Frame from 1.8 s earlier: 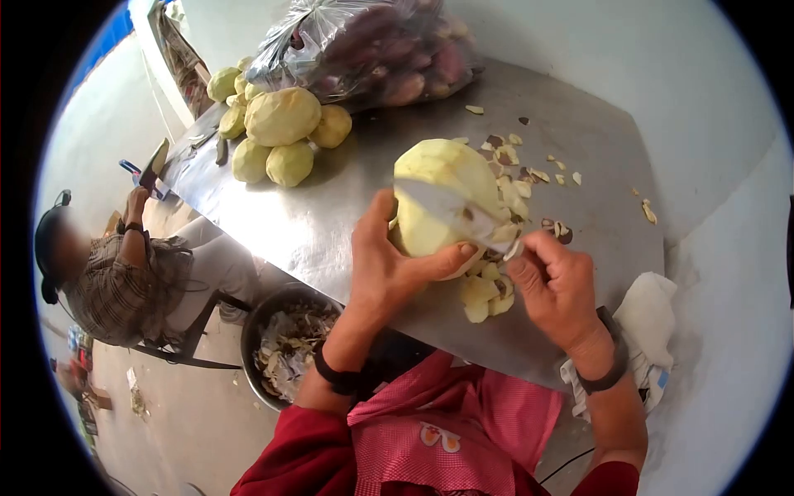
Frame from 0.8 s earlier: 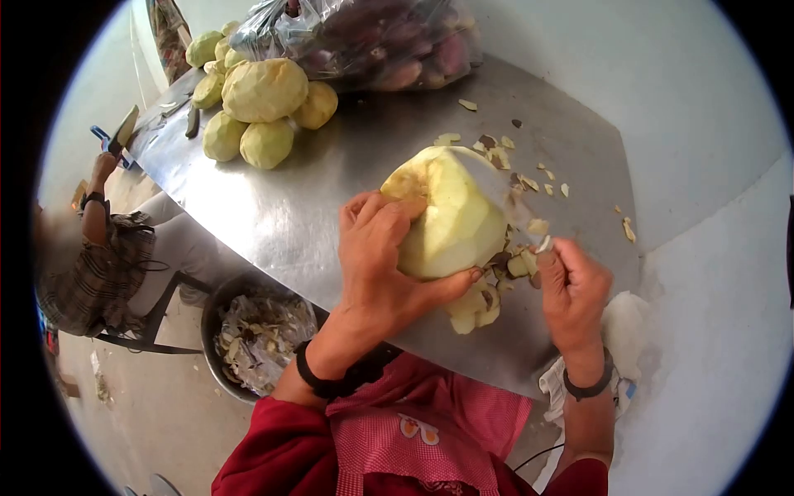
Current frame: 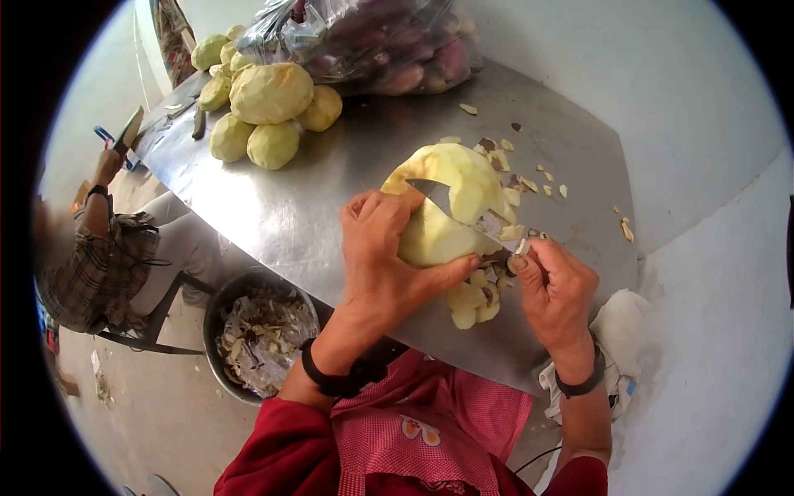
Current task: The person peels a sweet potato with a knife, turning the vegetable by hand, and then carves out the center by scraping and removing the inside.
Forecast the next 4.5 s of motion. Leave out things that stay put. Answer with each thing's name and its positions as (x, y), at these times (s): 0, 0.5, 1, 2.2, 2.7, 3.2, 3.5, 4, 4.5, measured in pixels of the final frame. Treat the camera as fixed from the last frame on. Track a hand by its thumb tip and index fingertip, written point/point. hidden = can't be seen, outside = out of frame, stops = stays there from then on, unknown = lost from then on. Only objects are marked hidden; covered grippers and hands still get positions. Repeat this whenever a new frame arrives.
large round peeled sweet potato: (444, 206) (461, 220) (461, 216) (440, 212) (447, 217) stops
kitchen knife: (488, 226) (480, 229) (546, 205) (533, 213) (530, 211) (520, 218) (502, 237) (499, 230) (520, 222)
left hand: (463, 259)/(427, 203) (481, 272)/(471, 214) (477, 268)/(453, 208) (449, 272)/(454, 217) (460, 270)/(441, 213) (456, 270)/(440, 218) (452, 268)/(444, 214) stops
right hand: (508, 253)/(525, 244) (505, 263)/(527, 261) (558, 228)/(560, 245) (554, 234)/(557, 243) (546, 238)/(554, 247) (542, 245)/(553, 254) (518, 263)/(535, 269) (522, 258)/(538, 270) (534, 244)/(553, 255)

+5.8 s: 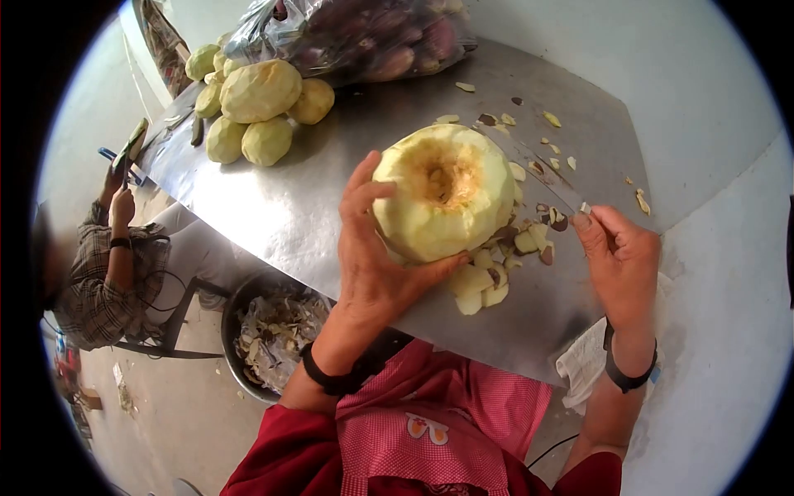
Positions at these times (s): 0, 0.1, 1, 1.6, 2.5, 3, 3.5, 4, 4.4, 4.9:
large round peeled sweet potato: (443, 192) (441, 192) (443, 192) (447, 191) (424, 192) (424, 188) (424, 195) (436, 204) (430, 205) (413, 211)
kitchen knife: (555, 181) (546, 188) (544, 187) (543, 181) (504, 187) (472, 211) (474, 205) (461, 220) (465, 215) (502, 187)
left hand: (457, 249)/(389, 174) (459, 248)/(378, 156) (462, 256)/(378, 155) (452, 249)/(420, 157) (438, 233)/(387, 193) (429, 220)/(390, 185) (435, 249)/(391, 200) (462, 266)/(432, 206) (457, 257)/(419, 217) (437, 268)/(397, 233)
right hand: (575, 212)/(594, 235) (566, 215)/(579, 237) (565, 217)/(564, 232) (560, 212)/(564, 230) (523, 222)/(534, 225) (499, 244)/(516, 244) (499, 240)/(517, 244) (489, 256)/(509, 253) (488, 249)/(515, 248) (521, 218)/(532, 235)

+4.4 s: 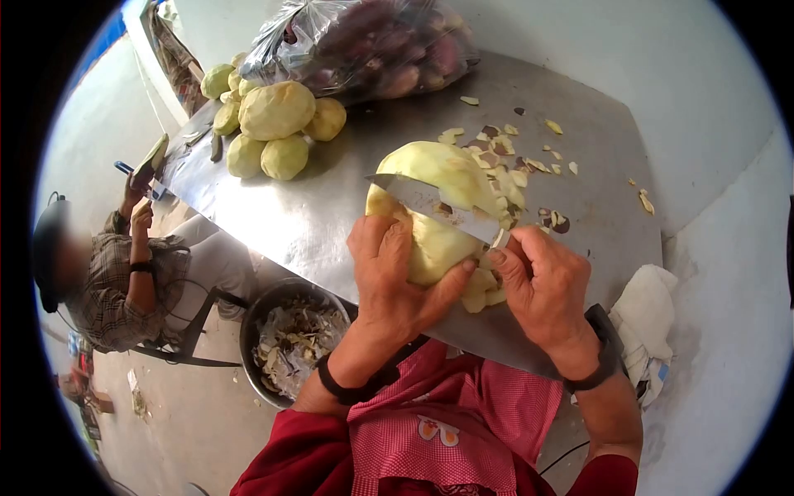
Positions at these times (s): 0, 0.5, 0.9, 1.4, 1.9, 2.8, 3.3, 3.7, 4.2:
large round peeled sweet potato: (433, 211) (417, 217) (438, 221) (438, 220) (440, 225) (438, 225) (437, 224) (430, 219) (414, 218)
kitchen knife: (464, 218) (498, 192) (458, 232) (491, 210) (467, 237) (475, 222) (509, 209) (483, 206) (451, 238)
left hand: (459, 258)/(423, 222) (442, 269)/(404, 236) (469, 274)/(436, 226) (463, 274)/(429, 231) (462, 279)/(434, 233) (465, 276)/(428, 241) (460, 276)/(424, 246) (460, 268)/(427, 215) (443, 270)/(412, 221)
right hand: (485, 248)/(511, 247) (516, 219)/(529, 236) (486, 262)/(515, 263) (507, 237)/(533, 249) (496, 260)/(519, 267) (505, 250)/(518, 261) (528, 219)/(533, 248) (508, 239)/(521, 259) (478, 267)/(503, 269)

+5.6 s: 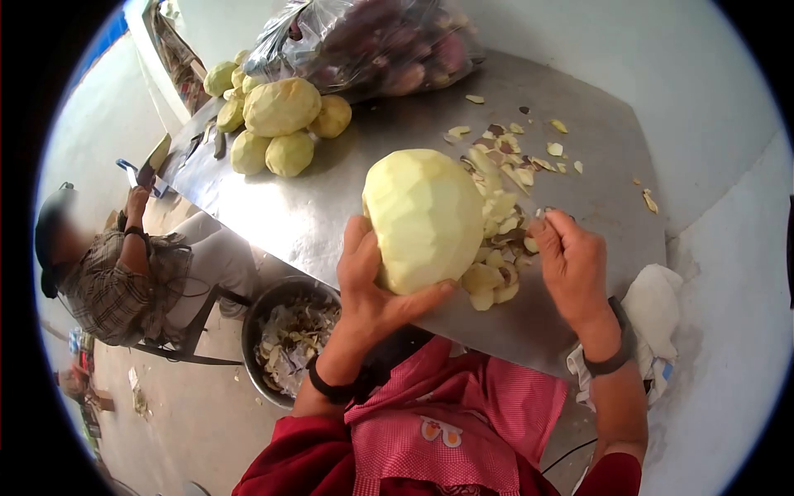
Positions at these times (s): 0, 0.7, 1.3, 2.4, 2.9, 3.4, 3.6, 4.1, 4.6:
large round peeled sweet potato: (422, 222) (441, 226) (443, 229) (425, 223) (423, 219) (427, 225) (422, 221) (422, 222) (414, 217)
kitchen knife: (516, 192) (485, 224) (497, 218) (520, 191) (529, 194) (530, 198) (529, 203) (513, 212) (522, 190)
left hand: (450, 283)/(419, 224) (464, 292)/(427, 226) (462, 293)/(427, 225) (447, 284)/(418, 224) (444, 285)/(412, 218) (448, 293)/(416, 226) (443, 285)/(410, 217) (439, 287)/(409, 220) (432, 274)/(398, 210)
right hand: (524, 223)/(539, 233) (513, 249)/(535, 256) (523, 242)/(539, 256) (543, 211)/(534, 243) (547, 212)/(538, 247) (540, 217)/(545, 240) (547, 216)/(537, 251) (534, 226)/(531, 247) (540, 211)/(534, 237)

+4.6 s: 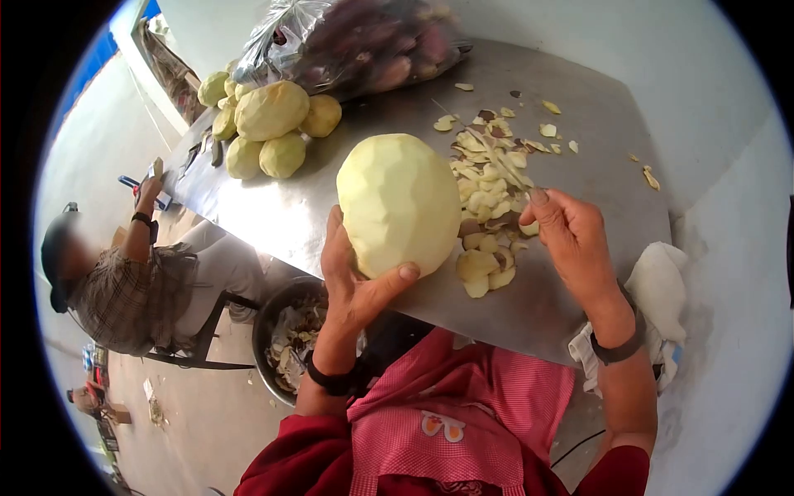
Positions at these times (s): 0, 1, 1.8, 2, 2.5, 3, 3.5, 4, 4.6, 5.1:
large round peeled sweet potato: (398, 206) (393, 202) (387, 202) (377, 195) (380, 186) (409, 168) (410, 166) (387, 180) (431, 190) (394, 182)
kitchen knife: (509, 170) (445, 216) (512, 162) (509, 164) (505, 171) (502, 172) (502, 167) (476, 188) (490, 176) (456, 211)
left hand: (418, 262)/(385, 200) (417, 248)/(389, 202) (402, 243)/(364, 185) (365, 216)/(358, 185) (350, 171)/(367, 167) (402, 186)/(392, 172) (438, 219)/(397, 162) (368, 171)/(378, 160) (449, 242)/(416, 179) (353, 170)/(375, 157)
right hand: (529, 190)/(527, 219) (477, 240)/(498, 235) (540, 186)/(518, 221) (534, 186)/(515, 225) (530, 190)/(513, 228) (525, 194)/(509, 232) (526, 191)/(510, 228) (501, 216)/(506, 231) (512, 203)/(516, 227) (482, 238)/(498, 235)

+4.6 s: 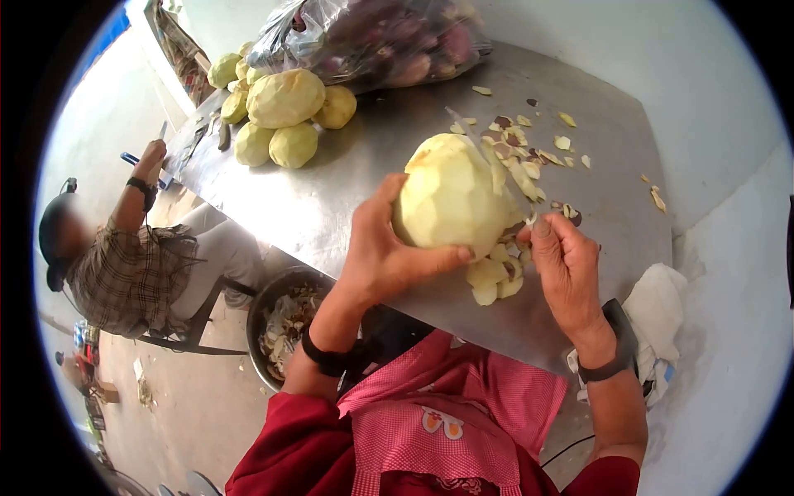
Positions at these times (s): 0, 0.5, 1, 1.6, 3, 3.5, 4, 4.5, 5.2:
large round peeled sweet potato: (450, 197) (413, 186) (416, 183) (418, 184) (395, 172) (399, 177) (421, 191) (420, 190) (420, 184)
kitchen knife: (510, 188) (474, 220) (473, 224) (496, 198) (514, 185) (502, 199) (503, 197) (501, 189) (499, 190)
left hand: (464, 251)/(436, 185) (375, 172)/(394, 158) (410, 218)/(397, 156) (415, 222)/(400, 155) (343, 173)/(374, 157) (354, 185)/(381, 161) (413, 235)/(399, 161) (414, 231)/(396, 158) (409, 217)/(397, 155)
right hand: (530, 218)/(530, 240) (497, 250)/(512, 247) (494, 253)/(513, 248) (514, 229)/(535, 227) (541, 208)/(515, 243) (537, 218)/(504, 265) (540, 214)/(514, 265) (541, 217)/(511, 244) (529, 215)/(506, 259)

